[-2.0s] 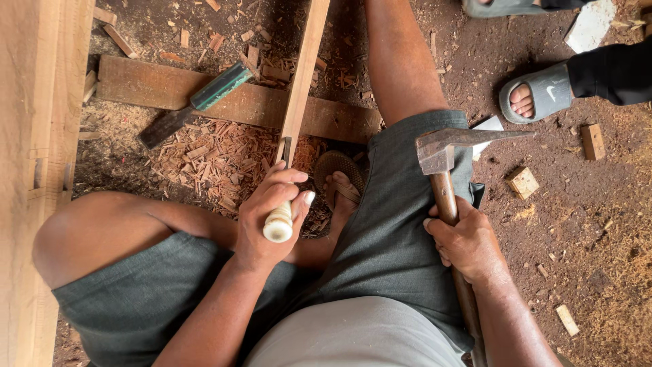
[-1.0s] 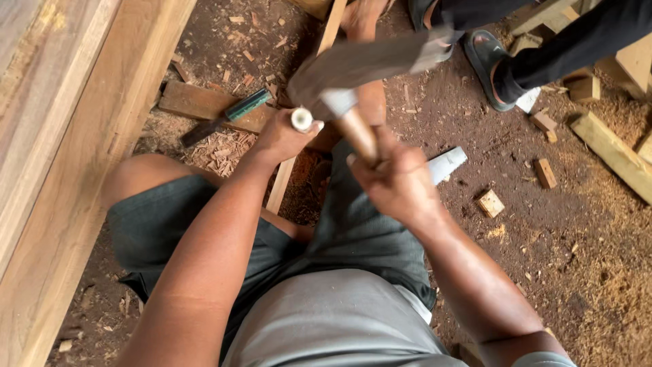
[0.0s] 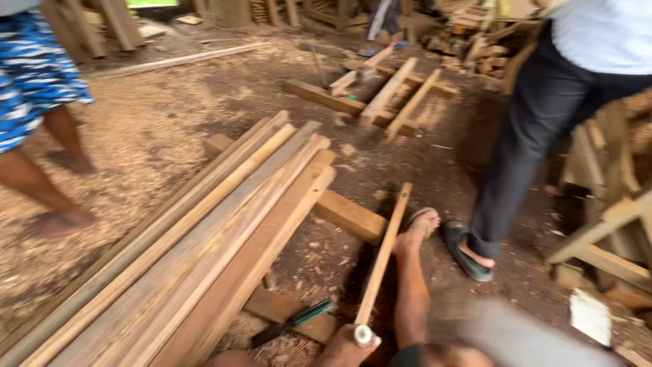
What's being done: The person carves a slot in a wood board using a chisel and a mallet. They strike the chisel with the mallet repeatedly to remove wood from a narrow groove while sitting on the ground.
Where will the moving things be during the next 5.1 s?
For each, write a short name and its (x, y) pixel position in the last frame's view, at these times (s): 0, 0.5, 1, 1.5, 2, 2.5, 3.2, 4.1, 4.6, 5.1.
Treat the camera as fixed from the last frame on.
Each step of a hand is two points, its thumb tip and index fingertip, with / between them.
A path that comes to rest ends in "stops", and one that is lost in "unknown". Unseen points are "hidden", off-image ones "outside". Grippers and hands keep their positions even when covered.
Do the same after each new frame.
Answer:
white-handled chisel: (363, 334) (343, 330) (346, 328) (350, 327) (301, 273) (331, 342) (333, 338) (332, 337) (337, 338) (336, 340)
wooden-handled adze hammer (mallet): (489, 336) (409, 324) (441, 353) outside outside outside outside stops
left hand: (344, 340)/(344, 337) (366, 335)/(365, 333) (366, 317)/(363, 314) (364, 323)/(356, 327) (329, 279)/(326, 282) (350, 341)/(342, 335) (351, 337)/(345, 332) (350, 334)/(344, 326) (356, 333)/(348, 329) (355, 335)/(348, 333)
right hand: (355, 246)/(355, 226) (356, 232)/(360, 217) (363, 233)/(369, 222) outside outside outside stops

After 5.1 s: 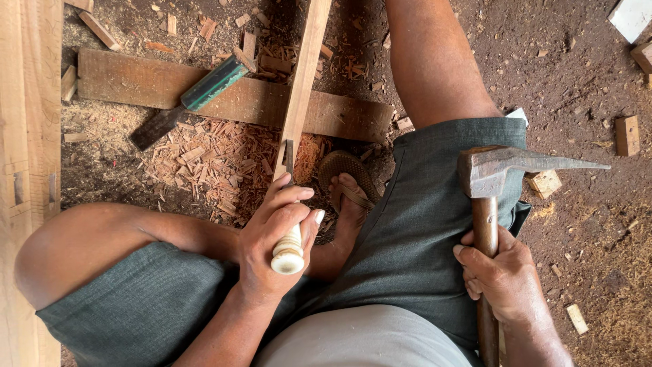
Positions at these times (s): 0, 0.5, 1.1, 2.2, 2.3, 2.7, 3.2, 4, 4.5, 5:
white-handled chisel: (288, 228) (286, 228) (285, 229) (297, 229) (297, 229) (291, 229) (267, 224) (290, 222) (282, 215) (284, 152)
wooden-handled adze hammer (mallet): (485, 227) (486, 228) (484, 228) (485, 226) (485, 226) (486, 225) (481, 224) (483, 225) (373, 257) (389, 212)
left hand: (321, 212)/(310, 214) (321, 213)/(309, 213) (317, 212)/(307, 211) (328, 213)/(316, 214) (328, 213)/(316, 216) (322, 213)/(313, 216) (304, 210)/(294, 210) (319, 203)/(311, 206) (320, 202)/(315, 202) (322, 150)/(303, 142)
right hand: (458, 249)/(465, 241) (458, 249)/(466, 242) (457, 249)/(465, 242) (458, 249)/(466, 241) (458, 249)/(466, 241) (458, 247)/(465, 241) (455, 247)/(462, 240) (455, 246)/(464, 241) (402, 265)/(399, 254) (412, 237)/(421, 224)

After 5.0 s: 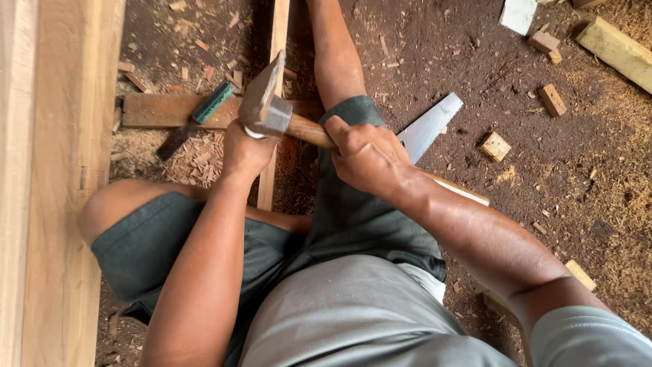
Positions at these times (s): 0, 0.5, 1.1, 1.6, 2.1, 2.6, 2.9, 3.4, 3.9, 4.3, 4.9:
white-handled chisel: (252, 133) hidden hidden (261, 103) (255, 113) (235, 153) (158, 156) (233, 187) (256, 187) stops
wooden-handled adze hammer (mallet): (314, 133) (316, 123) (307, 110) (391, 39) (397, 161) (416, 170) (425, 160) (418, 153) stops
left hand: (278, 125)/(265, 125) (284, 113)/(280, 110) (286, 110)/(276, 107) (281, 105)/(278, 103) (276, 107)/(270, 112) (251, 128)/(244, 138) (198, 113)/(198, 117) (249, 152)/(240, 160) (276, 155)/(261, 162) (278, 157)/(261, 159) (276, 153)/(259, 157)
right hand: (338, 151)/(337, 136) (336, 134)/(336, 116) (330, 119)/(336, 112) (345, 89)/(354, 89) (393, 181)/(401, 171) (402, 184)/(408, 177) (406, 177)/(412, 170) stops

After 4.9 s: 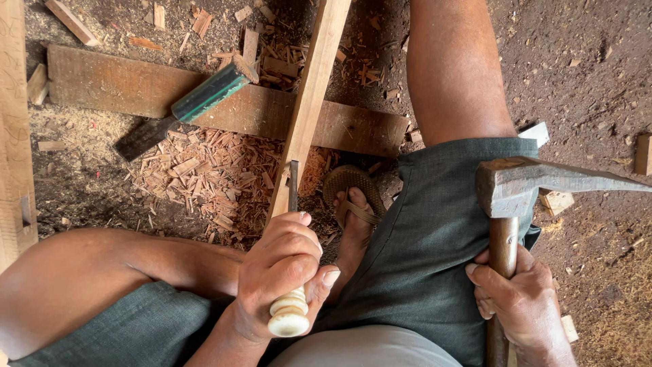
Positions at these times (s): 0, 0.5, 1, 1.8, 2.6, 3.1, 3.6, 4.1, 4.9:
white-handled chisel: (289, 277) (286, 255) (179, 281) (228, 236) (263, 167) (213, 153) (249, 188) stops
wooden-handled adze hammer (mallet): (503, 245) (494, 240) (496, 243) (495, 247) (498, 258) (499, 259) (506, 271) (498, 255) (539, 310)
long narrow wooden board with slots: (313, 84) (313, 84) (313, 84) (313, 84) (313, 84) (313, 84) (313, 84) (383, 104) (426, 157)
left hand: (339, 269)/(313, 278) (327, 225)/(300, 232) (244, 214)/(223, 224) (277, 180)/(265, 188) (295, 180)/(260, 150) (233, 149)/(212, 127) (230, 126)/(212, 82) (276, 145)/(255, 143) (313, 180)/(267, 152)
right hand: (471, 268)/(481, 262) (466, 264)/(475, 258) (467, 261)/(475, 252) (467, 263)/(476, 257) (470, 275)/(477, 269) (470, 279)/(478, 271) (442, 174)/(450, 169) (469, 278)/(474, 272) (506, 317)/(514, 309)

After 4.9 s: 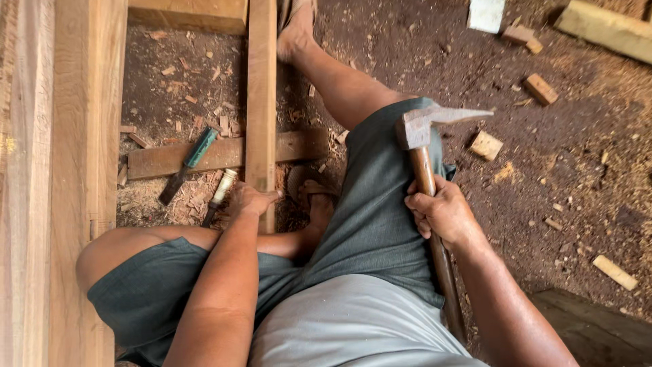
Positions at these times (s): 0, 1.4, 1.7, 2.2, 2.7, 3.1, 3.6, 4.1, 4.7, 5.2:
white-handled chisel: (219, 196) (227, 190) (218, 187) (198, 167) (213, 153) (203, 165) (218, 156) (221, 157) (249, 157) (231, 159)
wooden-handled adze hammer (mallet): (425, 181) (413, 176) (407, 176) (405, 174) (404, 175) (404, 173) (403, 171) (403, 170) (402, 170) (398, 175)
long narrow wooden board with slots: (262, 102) (220, 133) stops
left hand: (279, 194)/(244, 189) (219, 189)/(214, 190) (224, 194)/(212, 189) (224, 149)/(220, 153) (232, 147)/(214, 143) (225, 146)/(229, 158) (245, 140)/(247, 156) (251, 141)/(247, 161) (277, 147)/(274, 158) (261, 145)/(259, 158)
right hand: (407, 199)/(411, 192) (398, 197)/(403, 192) (393, 197)/(399, 191) (392, 194)/(397, 189) (390, 193)/(394, 188) (390, 192)/(395, 187) (389, 192)/(395, 187) (391, 191)/(396, 186) (390, 190)/(395, 185) (386, 194)/(390, 188)

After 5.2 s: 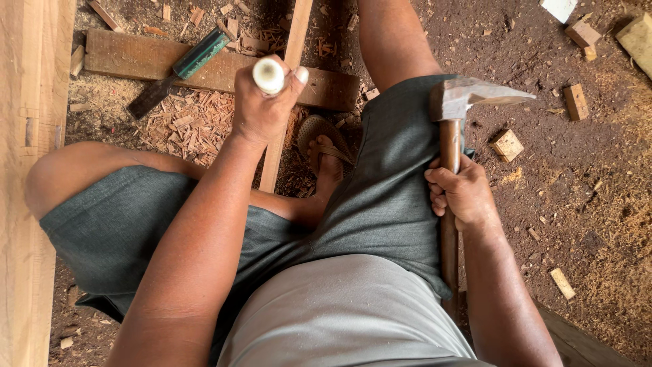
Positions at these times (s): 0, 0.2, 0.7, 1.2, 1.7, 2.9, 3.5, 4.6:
white-handled chisel: (269, 80) (287, 86) (288, 83) (285, 78) (286, 90) (261, 66) (305, 73) (276, 57)
wooden-handled adze hammer (mallet): (449, 156) (438, 160) (390, 97) (521, 60) (373, 131) (447, 167) (444, 164) (442, 164)
left hand: (303, 70)/(294, 86) (314, 80)/(304, 89) (317, 81)/(311, 77) (312, 81)/(301, 89) (308, 87)/(301, 94) (296, 53)/(288, 76) (331, 69)/(317, 86) (309, 49)/(298, 75)
right hand: (428, 173)/(434, 167) (421, 178)/(426, 170) (386, 120)/(398, 104) (432, 114)/(448, 105) (380, 158)/(395, 152) (427, 182)/(433, 174) stops

